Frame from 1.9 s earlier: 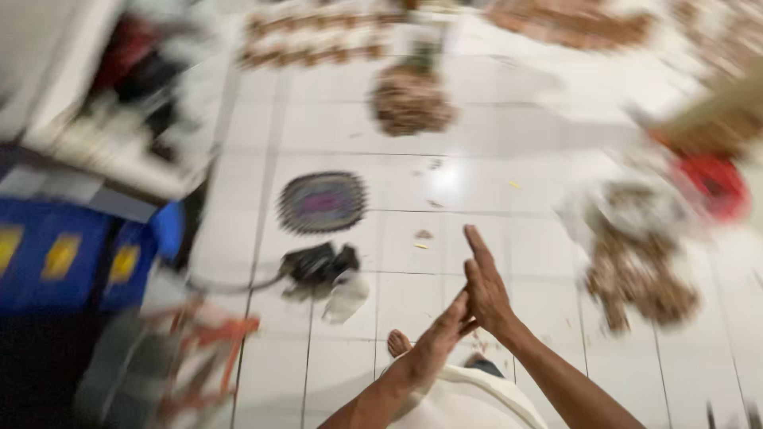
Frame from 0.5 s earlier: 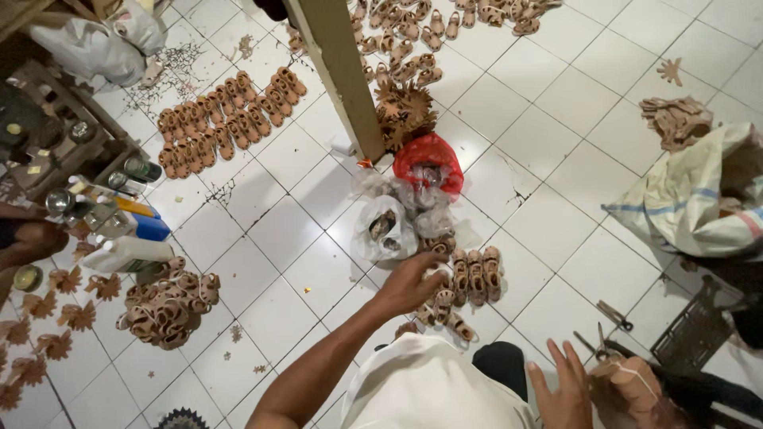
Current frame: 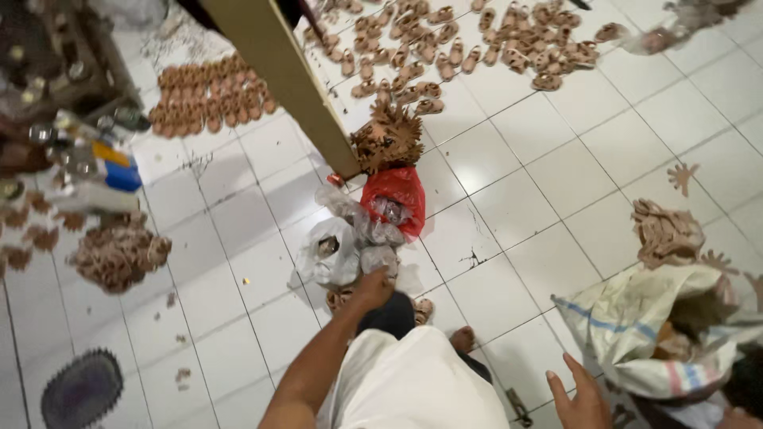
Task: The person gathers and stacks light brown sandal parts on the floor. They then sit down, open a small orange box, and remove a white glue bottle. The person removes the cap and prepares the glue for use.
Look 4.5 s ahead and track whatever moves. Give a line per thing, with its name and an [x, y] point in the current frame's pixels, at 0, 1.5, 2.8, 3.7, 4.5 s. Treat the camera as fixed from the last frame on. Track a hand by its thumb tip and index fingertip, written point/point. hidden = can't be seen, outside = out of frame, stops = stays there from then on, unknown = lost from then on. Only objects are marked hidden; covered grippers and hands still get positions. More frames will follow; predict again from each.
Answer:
left hand: [394, 282]/[391, 264] [537, 21]/[518, 26] outside outside outside
right hand: [547, 370]/[566, 350] outside outside outside outside

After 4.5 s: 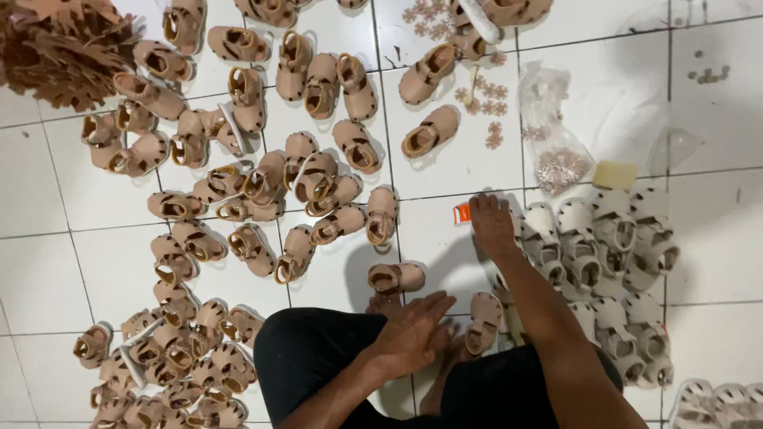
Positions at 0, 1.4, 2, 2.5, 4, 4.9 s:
small orange glue box: [465, 213] [461, 252] outside hidden outside outside
left hand: [447, 333]/[454, 293] [425, 242]/[443, 262] unknown
right hand: [473, 202]/[471, 184] [496, 208]/[484, 214] outside/[556, 385] unknown

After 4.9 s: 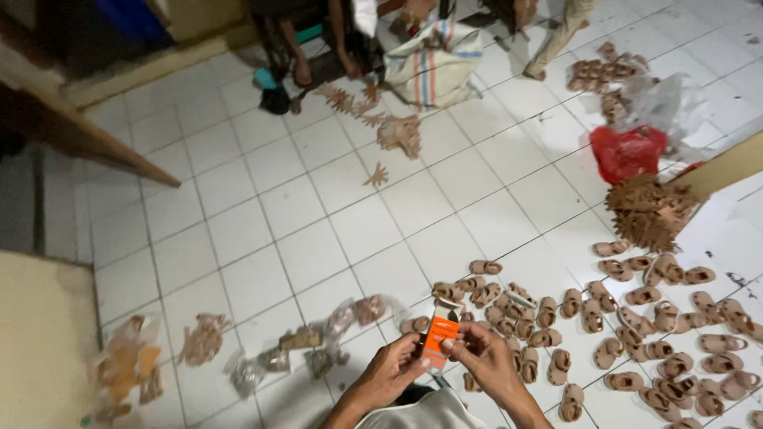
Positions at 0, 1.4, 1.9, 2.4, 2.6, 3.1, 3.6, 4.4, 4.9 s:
small orange glue box: [441, 336] [575, 52] outside outside outside outside outside outside outside
left hand: [429, 362]/[429, 347] [565, 56]/[566, 62] outside/[587, 2] outside outside outside outside outside outside
right hand: [448, 341]/[446, 331] [582, 48]/[585, 49] outside outside outside outside outside outside [727, 115]/[718, 121]

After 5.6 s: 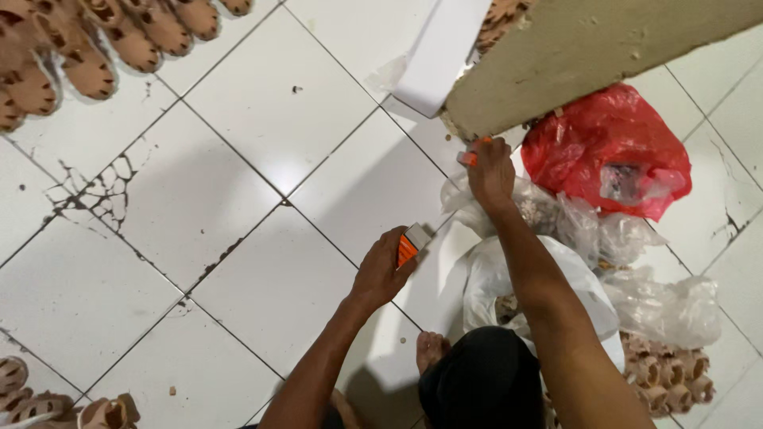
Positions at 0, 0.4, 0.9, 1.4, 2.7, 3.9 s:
small orange glue box: [409, 247] [351, 280] outside hidden hidden outside
small orange glue box: [473, 153] [409, 168] outside hidden hidden outside
left hand: [425, 254]/[410, 218] [381, 292]/[344, 251] unknown
right hand: [457, 148]/[467, 134] [422, 167]/[431, 140] outside unknown

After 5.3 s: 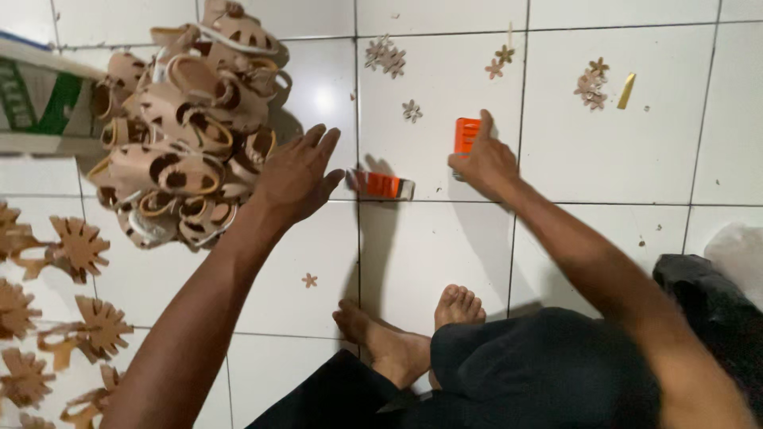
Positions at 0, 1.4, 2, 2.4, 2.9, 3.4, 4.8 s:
small orange glue box: [466, 143] [445, 235] [453, 245] [452, 268] [447, 267] [443, 203] [440, 226]
white glue bottle with orange tip: hidden hidden hidden hidden hidden [480, 194] [474, 176]
left hand: [337, 178]/[329, 136] [442, 243]/[440, 220] [466, 272]/[443, 235] [466, 297]/[444, 252] [447, 292]/[432, 267] [440, 226]/[432, 201] [427, 234]/[423, 222]
right hand: [453, 161]/[491, 109] [458, 264]/[460, 220] [458, 260]/[453, 237] [471, 262]/[462, 266] [460, 257]/[444, 256] [484, 172]/[481, 146] [446, 208]/[431, 221]

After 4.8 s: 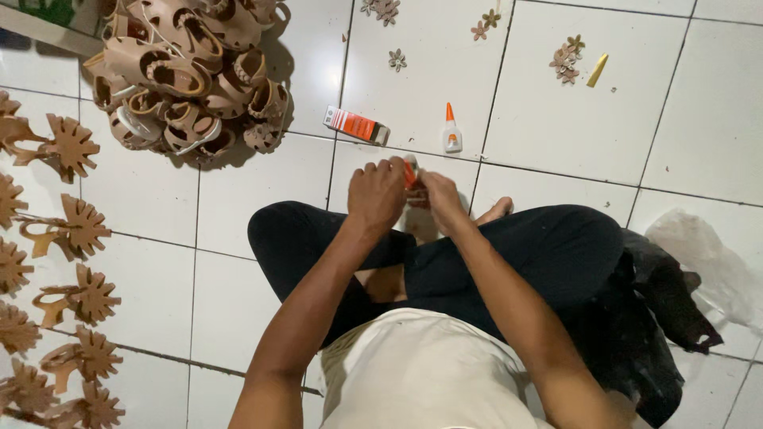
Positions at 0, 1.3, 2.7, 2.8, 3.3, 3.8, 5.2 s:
small orange glue box: [356, 126] [356, 126] [391, 229] [386, 234] [383, 233] [379, 223] [372, 235]
small orange glue box: [410, 176] [408, 178] [410, 156] stops
left hand: [397, 182]/[394, 169] [415, 169]/[392, 148] [380, 185]/[417, 200] [382, 187]/[416, 201] [379, 189]/[413, 213] [356, 163]/[405, 191] [355, 174]/[407, 208]
right hand: [413, 152]/[400, 165] [415, 158]/[424, 145] [400, 183]/[393, 177] [399, 181]/[392, 182] [399, 195]/[393, 179] [389, 186]/[382, 174] [398, 222]/[387, 202]

